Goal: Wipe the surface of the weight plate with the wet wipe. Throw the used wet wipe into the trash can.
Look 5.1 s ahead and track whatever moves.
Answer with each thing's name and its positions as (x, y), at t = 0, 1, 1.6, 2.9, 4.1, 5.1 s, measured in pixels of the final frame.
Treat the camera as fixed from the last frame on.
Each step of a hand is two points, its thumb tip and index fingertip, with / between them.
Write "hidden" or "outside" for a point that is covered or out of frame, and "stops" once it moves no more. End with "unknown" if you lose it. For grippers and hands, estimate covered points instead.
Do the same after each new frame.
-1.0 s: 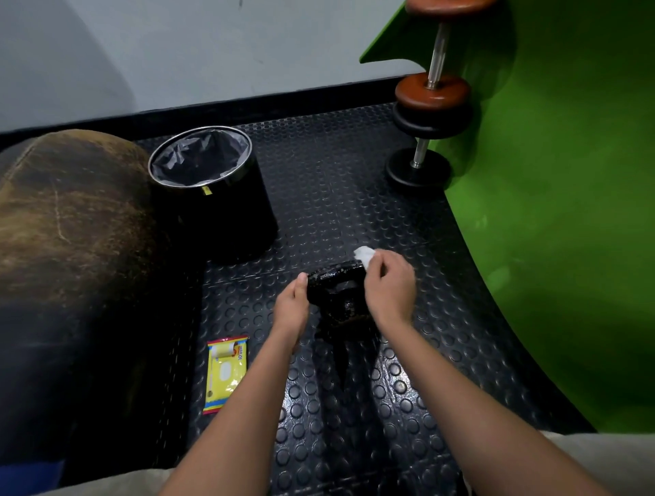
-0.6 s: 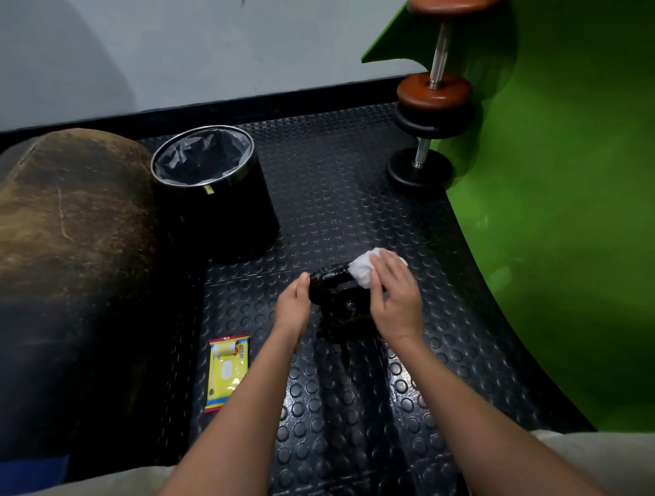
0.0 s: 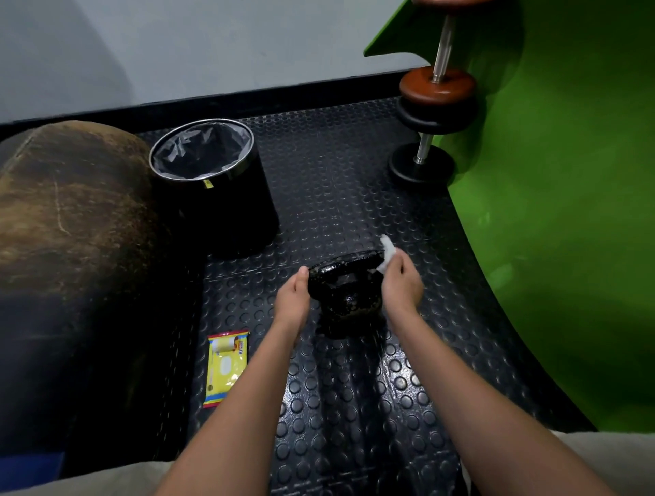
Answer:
white wet wipe: (388, 253) (347, 254) (360, 250) (356, 253) (157, 71) (205, 159)
left hand: (304, 266)/(308, 270) (304, 267)/(314, 277) (304, 267)/(311, 272) (296, 262)/(303, 264) (115, 66)/(131, 80) (182, 139)/(190, 149)
right hand: (400, 257)/(385, 253) (364, 246)/(355, 260) (378, 248)/(366, 256) (367, 244)/(367, 247) (185, 69)/(174, 70) (220, 170)/(224, 177)

